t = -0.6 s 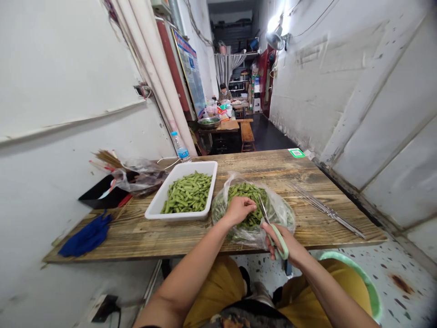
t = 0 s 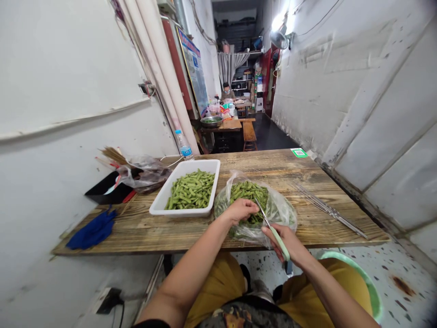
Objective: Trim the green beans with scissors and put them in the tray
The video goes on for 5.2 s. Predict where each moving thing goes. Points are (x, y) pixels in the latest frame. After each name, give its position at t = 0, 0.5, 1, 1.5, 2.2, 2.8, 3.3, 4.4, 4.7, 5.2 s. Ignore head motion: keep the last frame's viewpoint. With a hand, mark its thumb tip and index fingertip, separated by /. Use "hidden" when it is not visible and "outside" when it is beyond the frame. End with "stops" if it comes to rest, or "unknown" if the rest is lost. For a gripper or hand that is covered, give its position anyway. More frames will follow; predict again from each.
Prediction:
left hand: (262, 209)/(257, 210) (261, 207)/(256, 209) (233, 198)/(232, 197) (254, 187)/(254, 186) (254, 200)/(256, 199) (258, 199)/(248, 199) (257, 200)/(247, 202) (261, 208)/(260, 209) (260, 212)/(259, 214) (262, 200)/(259, 198)
right hand: (260, 230)/(270, 239) (268, 223)/(262, 230) (271, 224)/(266, 234) (271, 228)/(262, 235) (264, 217)/(264, 229) (265, 221)/(264, 234) (262, 222)/(266, 233) (262, 225)/(267, 237) (263, 230)/(270, 243) (271, 226)/(265, 232)

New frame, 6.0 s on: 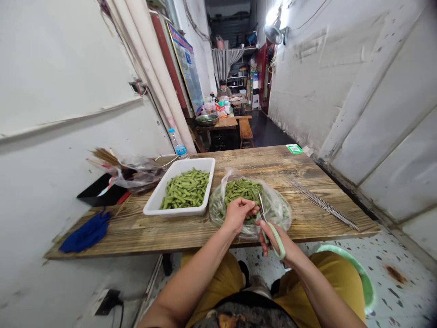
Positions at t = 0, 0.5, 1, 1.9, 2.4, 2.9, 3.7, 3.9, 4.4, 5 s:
green bean pod: hidden hidden (243, 194) (252, 207) (257, 211) hidden hidden hidden hidden hidden
green bean pod: hidden hidden hidden hidden hidden hidden (250, 196) (249, 196) (249, 197) (254, 205)
left hand: (257, 202)/(251, 205) (210, 183)/(210, 182) (243, 197)/(244, 196) (252, 202)/(248, 202) (258, 206)/(252, 207) (236, 185)/(239, 187) (255, 192)/(249, 197) (254, 193)/(247, 197) (254, 193)/(249, 197) (257, 205)/(258, 209)

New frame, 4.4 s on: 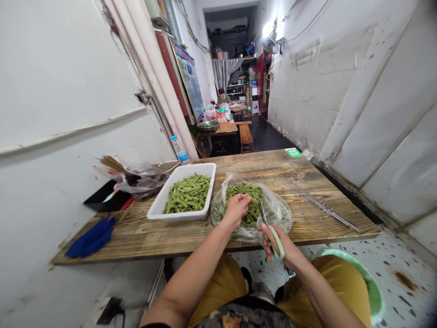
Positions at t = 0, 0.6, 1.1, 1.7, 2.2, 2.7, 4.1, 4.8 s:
green bean pod: (249, 200) (254, 208) hidden hidden hidden hidden hidden hidden
green bean pod: hidden hidden hidden (257, 198) (256, 207) (253, 207) hidden hidden
left hand: (254, 195)/(249, 200) (257, 207)/(258, 212) (218, 179)/(221, 178) (257, 199)/(258, 201) (258, 208)/(256, 211) (252, 201)/(247, 203) (249, 202)/(251, 199) (254, 205)/(248, 203)
right hand: (261, 223)/(262, 232) (258, 228)/(265, 237) (272, 219)/(263, 227) (267, 223)/(266, 234) (258, 227)/(265, 238) (260, 223)/(257, 231) (258, 221)/(260, 232) (257, 224)/(259, 235)

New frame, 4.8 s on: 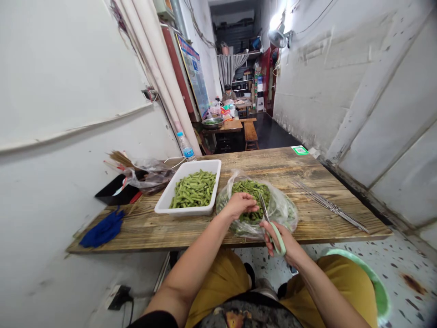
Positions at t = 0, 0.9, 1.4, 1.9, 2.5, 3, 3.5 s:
left hand: (260, 203)/(254, 201) (240, 193)/(236, 194) (255, 195)/(257, 194) (262, 199)/(262, 199) (259, 201)/(260, 201) (263, 205)/(261, 206) (264, 200)/(259, 199)
right hand: (263, 222)/(265, 232) (270, 219)/(264, 228) (271, 222)/(265, 230) (274, 223)/(267, 229) (264, 219)/(267, 232) (261, 225)/(265, 231) (268, 218)/(267, 229)

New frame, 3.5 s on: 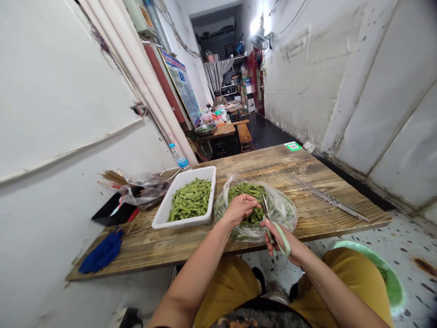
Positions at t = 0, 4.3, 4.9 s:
green-handled scissors: (271, 225) (314, 231) (280, 244)
left hand: (259, 202)/(255, 201) (235, 238)/(237, 223) (234, 244)/(238, 238)
right hand: (264, 220)/(265, 231) (302, 237)/(311, 230) (273, 248)/(276, 235)

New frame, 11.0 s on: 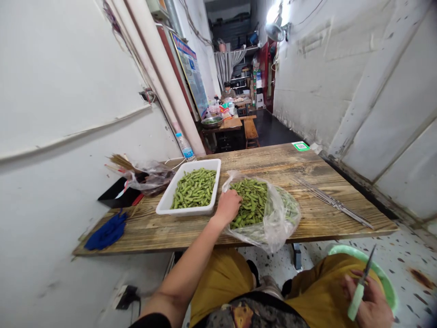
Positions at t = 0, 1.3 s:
left hand: (242, 205)/(241, 203) (250, 208)/(249, 213)

